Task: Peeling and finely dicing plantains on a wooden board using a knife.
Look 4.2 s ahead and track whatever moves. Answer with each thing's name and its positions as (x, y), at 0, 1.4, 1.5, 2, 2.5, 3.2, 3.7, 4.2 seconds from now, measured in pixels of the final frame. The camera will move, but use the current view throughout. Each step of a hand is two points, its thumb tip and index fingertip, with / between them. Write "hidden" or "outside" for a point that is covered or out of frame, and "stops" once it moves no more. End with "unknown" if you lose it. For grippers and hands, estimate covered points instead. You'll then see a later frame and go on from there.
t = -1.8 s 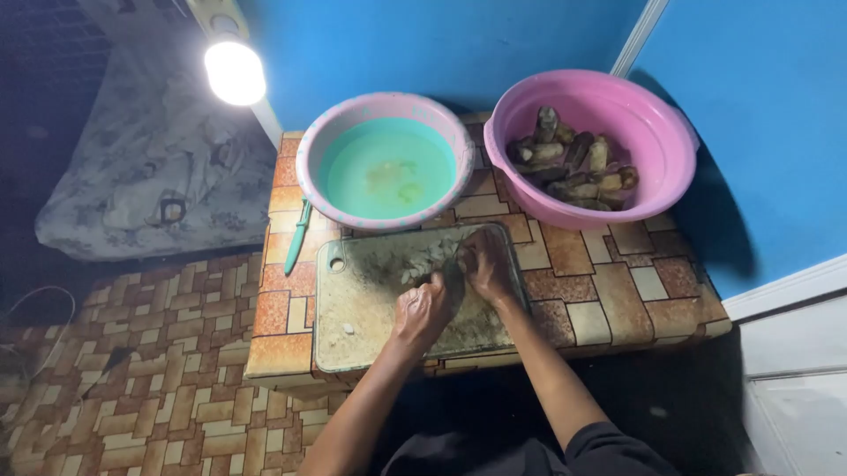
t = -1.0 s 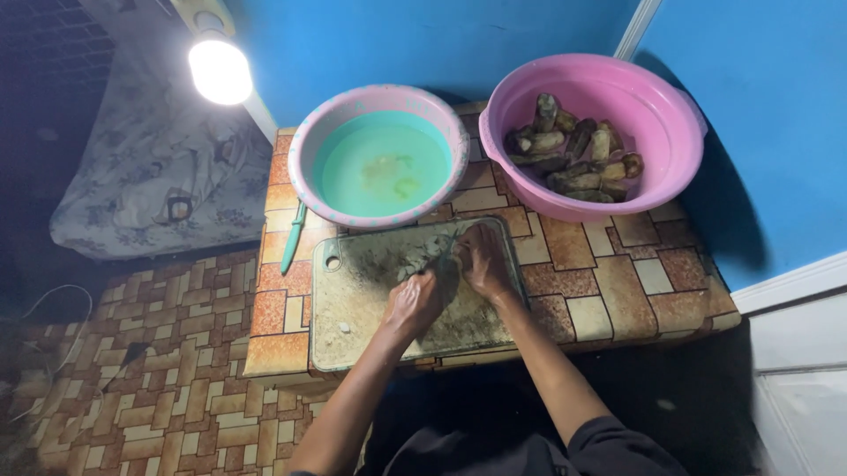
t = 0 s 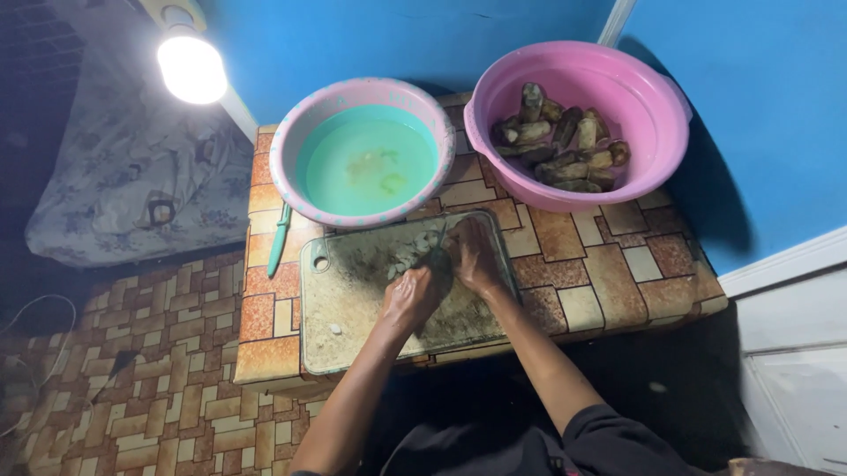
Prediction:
teal-handled kitchen knife: (434, 254) (433, 248) (434, 252) (437, 241) (434, 256) (421, 265) (424, 265) (429, 253)
left hand: (443, 293)/(433, 285) (444, 276)/(435, 275) (434, 284)/(429, 282) (446, 271)/(442, 273) (436, 290)/(429, 283) (415, 299)/(413, 290) (432, 295)/(429, 282) (435, 282)/(429, 285)

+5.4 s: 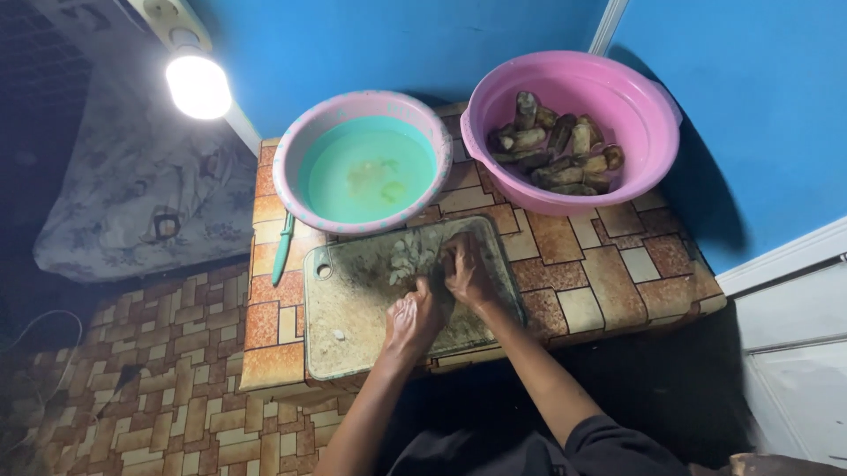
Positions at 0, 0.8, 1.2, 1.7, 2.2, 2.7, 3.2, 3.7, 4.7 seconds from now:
left hand: (452, 302)/(436, 289) (439, 278)/(440, 287) (427, 302)/(422, 296) (437, 282)/(434, 285) (449, 311)/(432, 297) (443, 299)/(436, 293) (445, 308)/(433, 298) (437, 292)/(436, 295) (422, 292)/(416, 272)

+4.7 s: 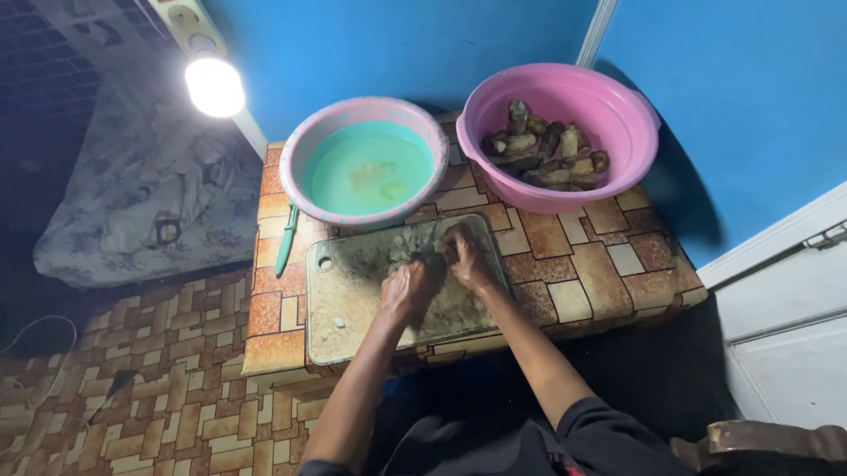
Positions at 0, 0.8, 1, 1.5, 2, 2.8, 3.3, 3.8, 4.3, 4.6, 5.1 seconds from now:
teal-handled kitchen knife: (427, 251) (432, 251) (433, 247) (418, 262) (417, 269) (430, 265) (440, 252) stops
left hand: (423, 283)/(417, 265) (434, 276)/(438, 277) (443, 273)/(438, 275) (416, 295)/(410, 284) (422, 284)/(419, 290) (431, 298)/(424, 285) (444, 281)/(443, 282) (445, 276)/(441, 280) (439, 278)/(430, 275) (446, 271)/(439, 280) (437, 281)/(431, 281)

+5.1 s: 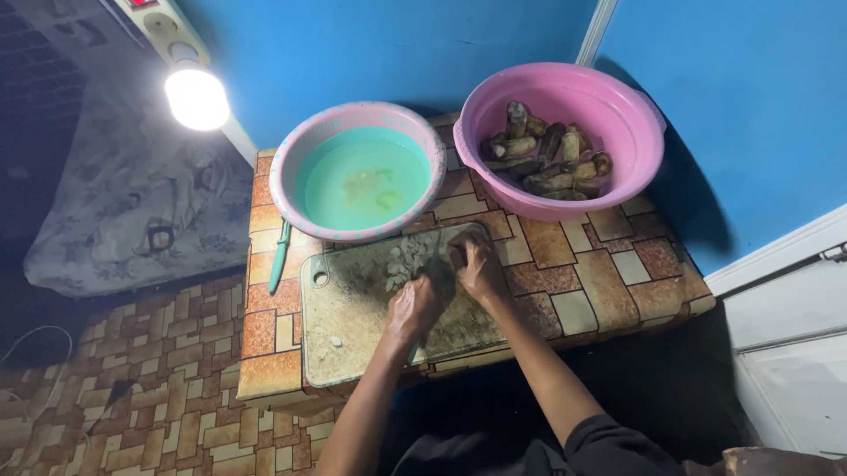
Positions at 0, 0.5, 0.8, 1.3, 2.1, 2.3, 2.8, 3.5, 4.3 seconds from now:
left hand: (437, 295)/(431, 295) (447, 287)/(443, 286) (448, 288)/(442, 279) (448, 292)/(438, 289) (435, 293)/(432, 278) (430, 284)/(431, 277) (440, 304)/(432, 291) (446, 284)/(447, 282) (451, 292)/(446, 287)

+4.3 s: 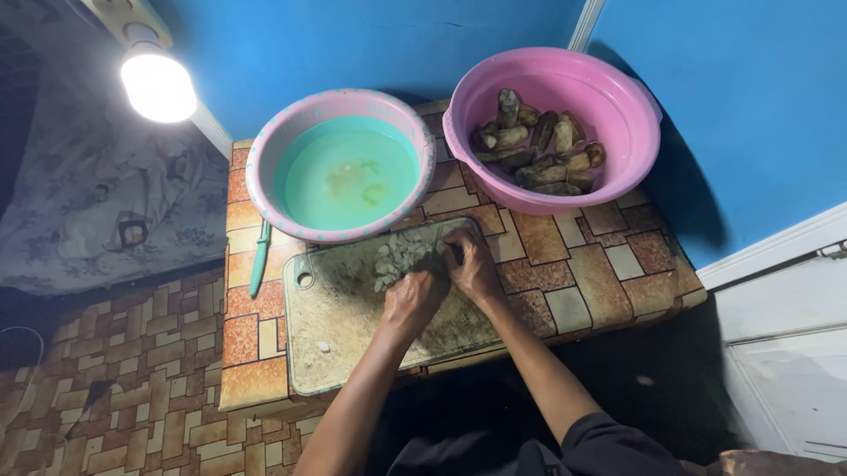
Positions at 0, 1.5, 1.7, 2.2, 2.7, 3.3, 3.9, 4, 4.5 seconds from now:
left hand: (442, 290)/(436, 285) (428, 286)/(426, 290) (430, 278)/(431, 276) (412, 294)/(413, 300) (422, 300)/(417, 295) (431, 292)/(427, 290) (423, 306)/(418, 296) (420, 310)/(417, 296) (430, 286)/(431, 282)
right hand: (444, 245)/(446, 239) (434, 254)/(438, 258) (432, 252)/(437, 254) (439, 257)/(441, 258) (442, 262)/(438, 256) (438, 257)/(440, 258) stops

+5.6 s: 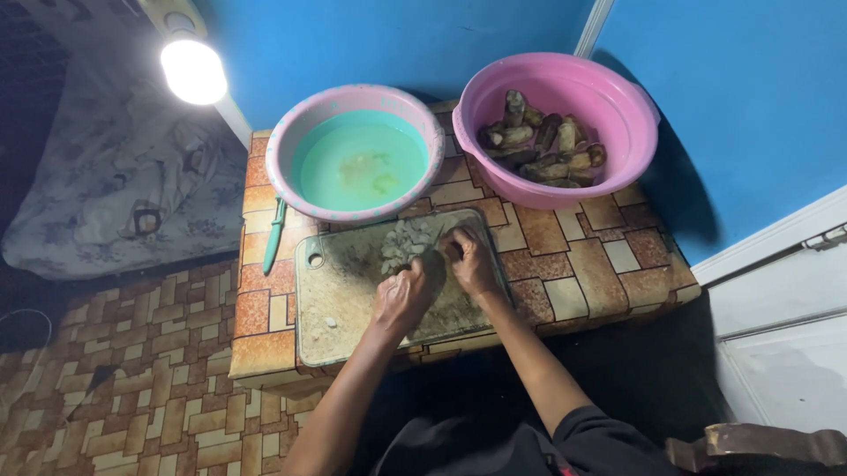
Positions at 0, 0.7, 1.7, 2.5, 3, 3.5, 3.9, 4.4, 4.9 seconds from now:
left hand: (423, 286)/(416, 269) (431, 278)/(424, 281) (428, 283)/(422, 275) (430, 293)/(423, 280) (430, 293)/(427, 285) (425, 288)/(418, 285) (432, 288)/(425, 279) (437, 299)/(426, 282) (425, 315)/(427, 299)

